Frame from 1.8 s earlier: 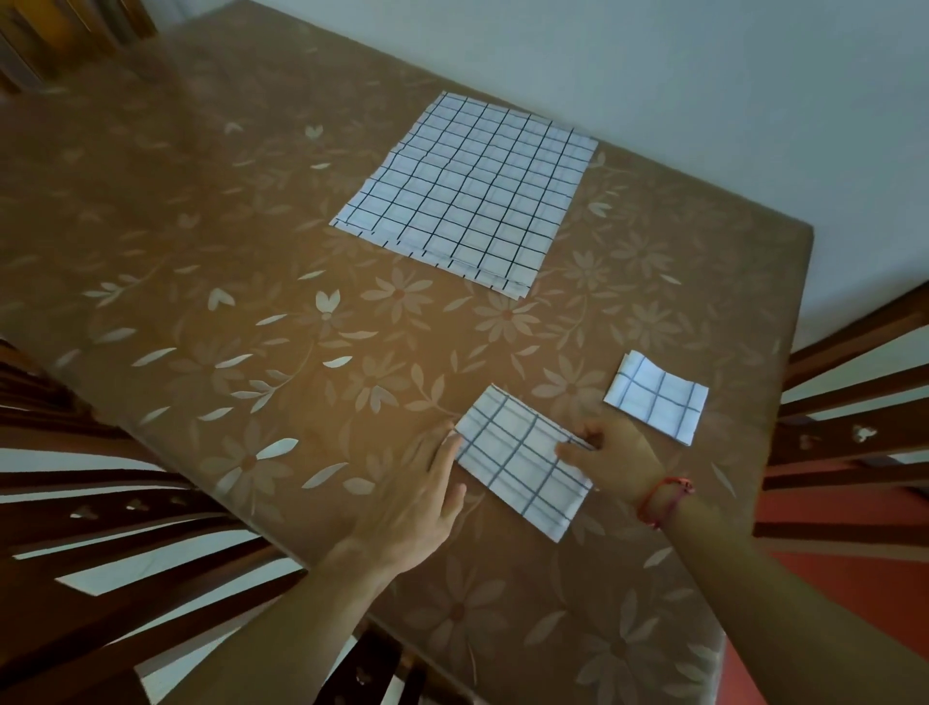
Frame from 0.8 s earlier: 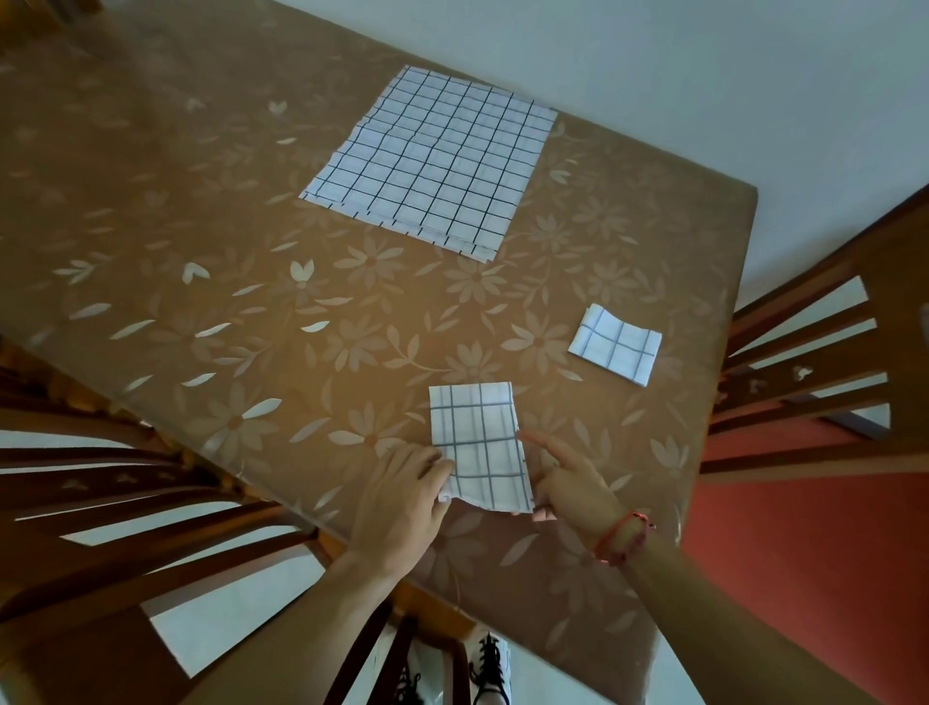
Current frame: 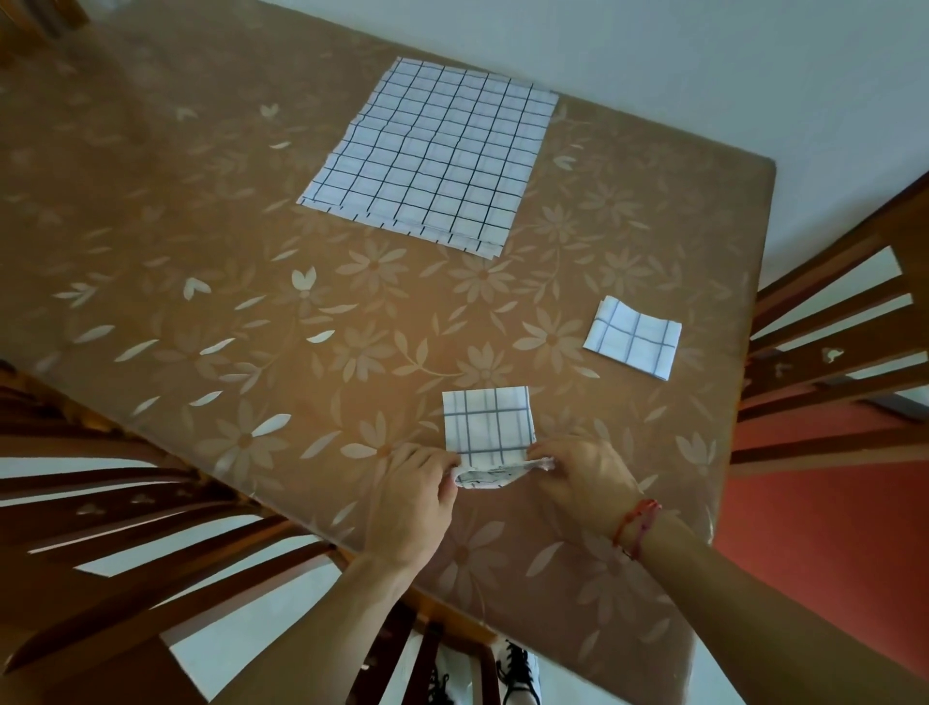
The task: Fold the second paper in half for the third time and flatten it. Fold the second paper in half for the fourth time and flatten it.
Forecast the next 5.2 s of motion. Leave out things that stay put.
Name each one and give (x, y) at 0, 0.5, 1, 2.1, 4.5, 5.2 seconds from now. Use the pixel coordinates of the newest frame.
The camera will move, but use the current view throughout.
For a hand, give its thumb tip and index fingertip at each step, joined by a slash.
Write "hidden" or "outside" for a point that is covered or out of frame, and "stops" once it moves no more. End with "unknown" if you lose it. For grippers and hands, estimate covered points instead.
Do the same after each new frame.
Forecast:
white grid-patterned paper: (491, 438) (491, 424) (489, 420) (500, 411) (452, 459) (395, 440)
left hand: (452, 483)/(458, 469) (452, 447)/(452, 435) (448, 445)/(448, 407) (456, 440)/(447, 402) (454, 408)/(431, 374) (362, 432)/(367, 427)
right hand: (548, 492)/(539, 482) (528, 440)/(538, 450) (519, 425)/(524, 423) (462, 430)/(460, 392) (464, 420)/(470, 428) (429, 445)/(427, 432)

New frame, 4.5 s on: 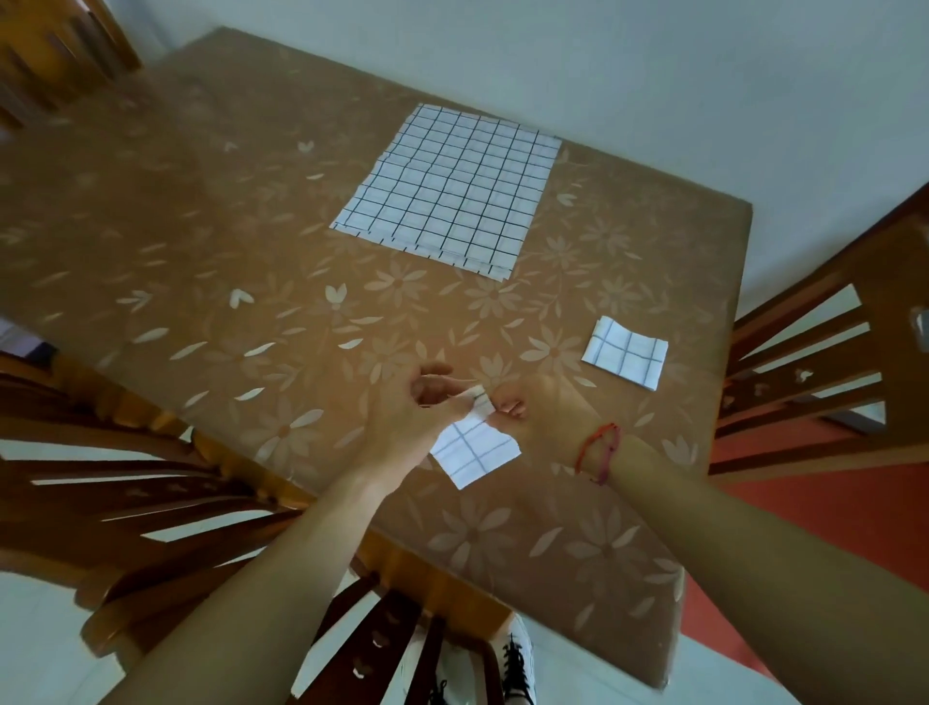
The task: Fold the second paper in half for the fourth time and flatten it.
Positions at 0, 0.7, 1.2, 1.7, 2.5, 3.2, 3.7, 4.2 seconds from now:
white grid-patterned paper: (473, 442) (428, 424) (408, 415) (412, 417) (412, 420) (405, 419) (402, 420) (397, 418)
left hand: (478, 397)/(459, 369) (399, 417)/(403, 413) (379, 399)/(380, 391) (385, 403)/(390, 397) (380, 413)/(390, 389) (388, 434)/(398, 391) unknown
right hand: (482, 412)/(487, 418) (454, 430)/(452, 420) (431, 424)/(435, 419) (430, 427)/(436, 425) (432, 403)/(434, 413) (394, 431)/(415, 389) stops

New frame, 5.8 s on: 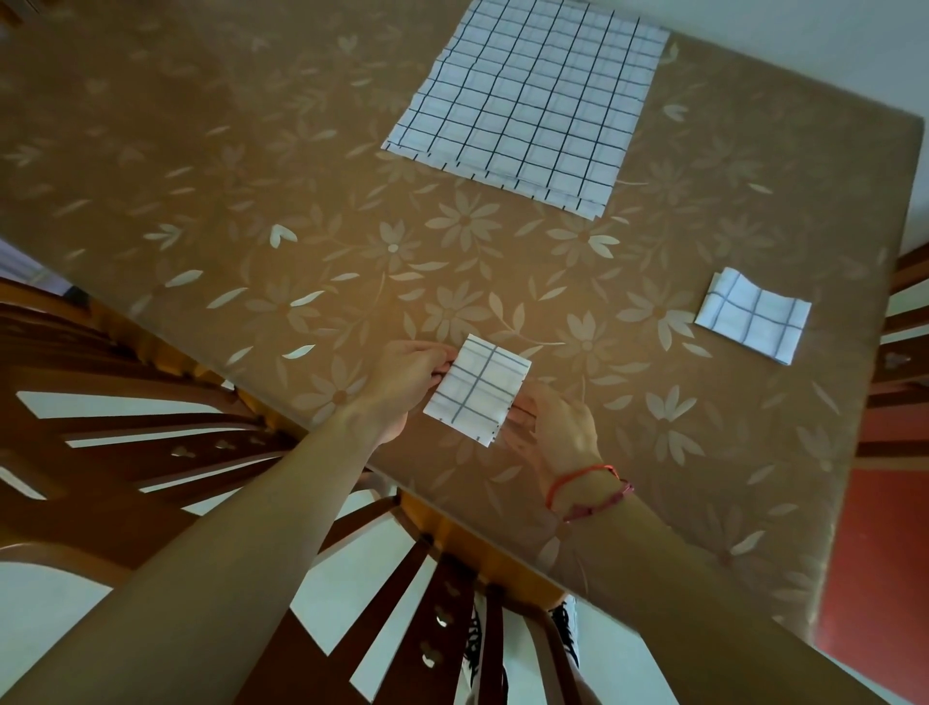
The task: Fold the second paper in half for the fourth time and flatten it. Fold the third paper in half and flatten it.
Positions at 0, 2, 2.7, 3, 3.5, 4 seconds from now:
left hand: (442, 358)/(461, 355) (269, 596)/(149, 486) unknown
right hand: (516, 383)/(507, 392) (414, 518)/(397, 373) outside outside outside (105, 158)/(200, 91)

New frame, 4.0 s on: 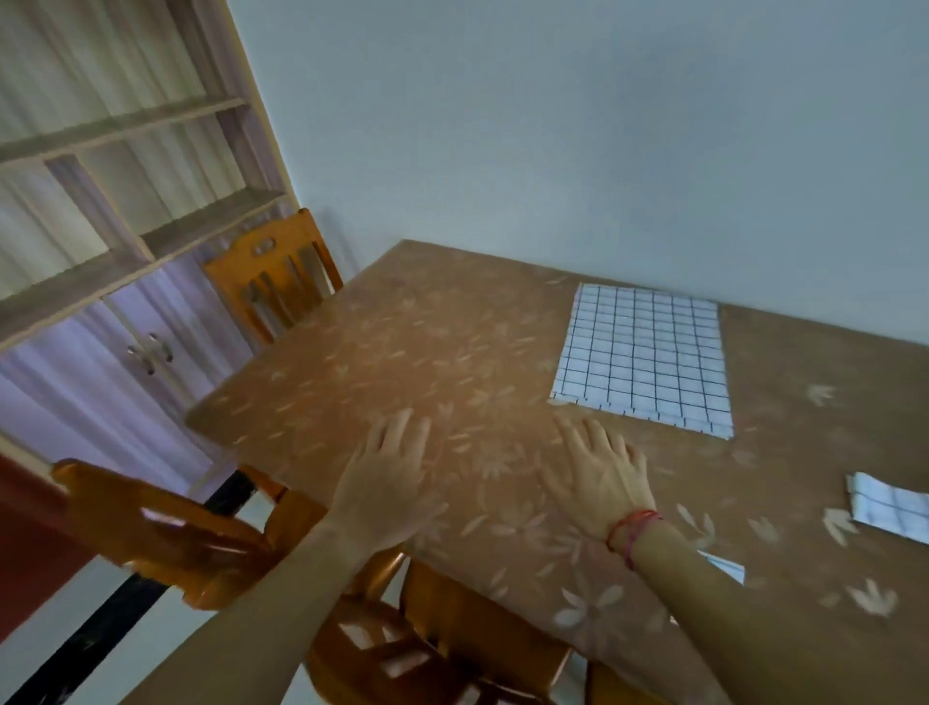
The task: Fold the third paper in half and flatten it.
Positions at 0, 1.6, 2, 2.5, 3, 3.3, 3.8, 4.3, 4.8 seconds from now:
white grid-patterned paper: (644, 355) (644, 355) (634, 354) (624, 365) (562, 385) (537, 404) (504, 445) (490, 452) (502, 444)
left hand: (459, 471)/(423, 415) (573, 392)/(574, 368) (586, 395)/(590, 374) (541, 399)/(556, 384) (461, 409)/(486, 391) (440, 417)/(443, 416) (398, 454)/(398, 455) (393, 432)/(390, 434) (416, 387)/(421, 383)
right hand: (539, 462)/(560, 413) (635, 445)/(653, 445) (630, 406)/(655, 391) (625, 433)/(652, 417) (606, 443)/(611, 431) (574, 460)/(587, 470) (571, 528)/(571, 523) (567, 518)/(595, 539) (558, 504)/(572, 507)

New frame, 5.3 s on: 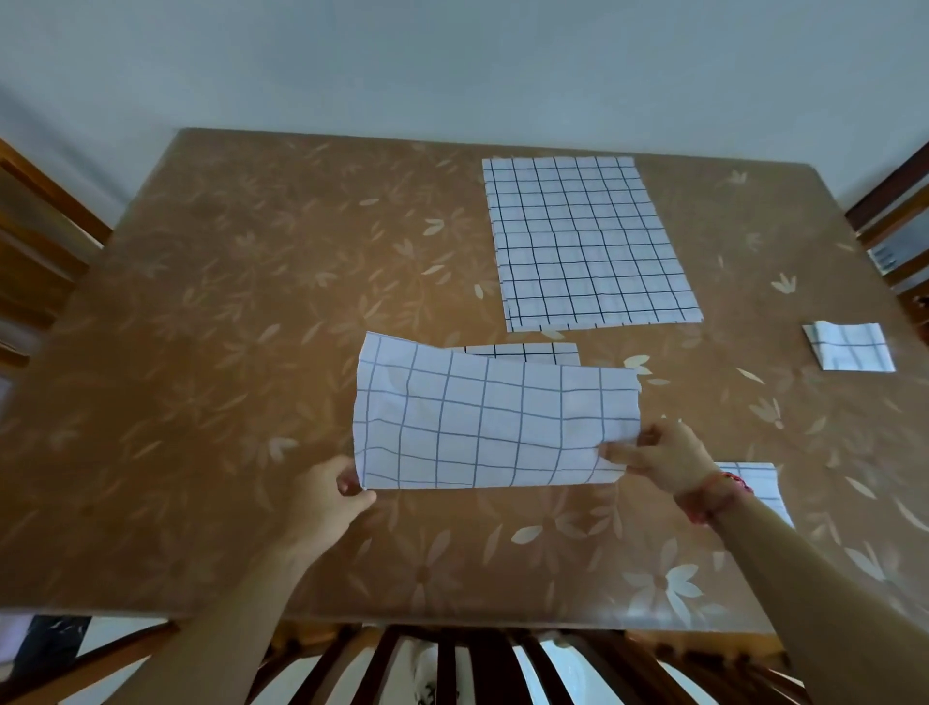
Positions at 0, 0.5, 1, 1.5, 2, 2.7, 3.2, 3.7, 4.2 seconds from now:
white grid-patterned paper: (493, 419) (489, 403) (490, 416) (482, 445) (469, 440) (473, 443) (471, 444) (466, 450) (471, 452)
left hand: (377, 491)/(373, 481) (362, 456)/(359, 445) (349, 475)/(362, 457) (371, 506)/(358, 480) (436, 540)/(441, 505) (460, 567)/(447, 513) (394, 572)/(376, 523) (379, 575)/(371, 519) (379, 575)/(372, 517)
right hand: (600, 450)/(608, 441) (602, 409)/(600, 391) (605, 408)/(610, 392) (585, 438)/(596, 411) (561, 444)/(584, 401) (505, 542)/(521, 504) (478, 569)/(487, 520) (381, 608)/(391, 538) (470, 582)/(471, 507)

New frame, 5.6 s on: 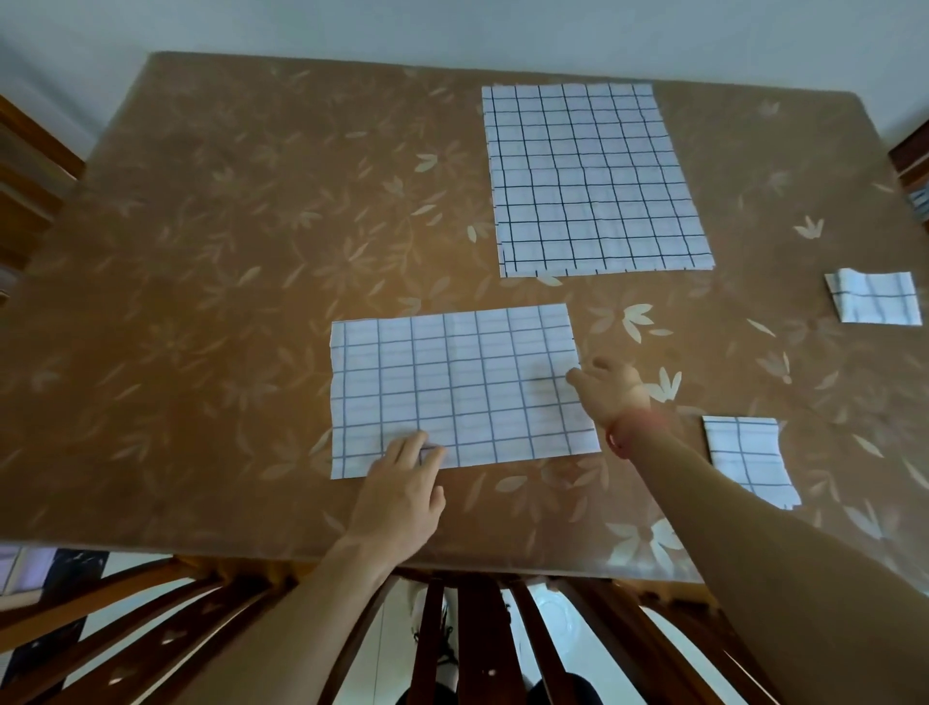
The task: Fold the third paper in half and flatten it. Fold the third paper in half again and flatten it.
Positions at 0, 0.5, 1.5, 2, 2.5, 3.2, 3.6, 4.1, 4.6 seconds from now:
white grid-patterned paper: (460, 390) (463, 388) (521, 402) (504, 451) (487, 432) (492, 409) stops
left hand: (440, 485)/(443, 454) (440, 497)/(442, 454) (469, 482)/(483, 416) (426, 512)/(458, 465) (406, 487)/(421, 479) (420, 448)/(411, 406) (420, 450)/(412, 418) (468, 522)/(468, 467) (427, 515)/(421, 469)
right hand: (573, 377)/(579, 385) (550, 351)/(561, 365) (562, 469)/(564, 470) unknown

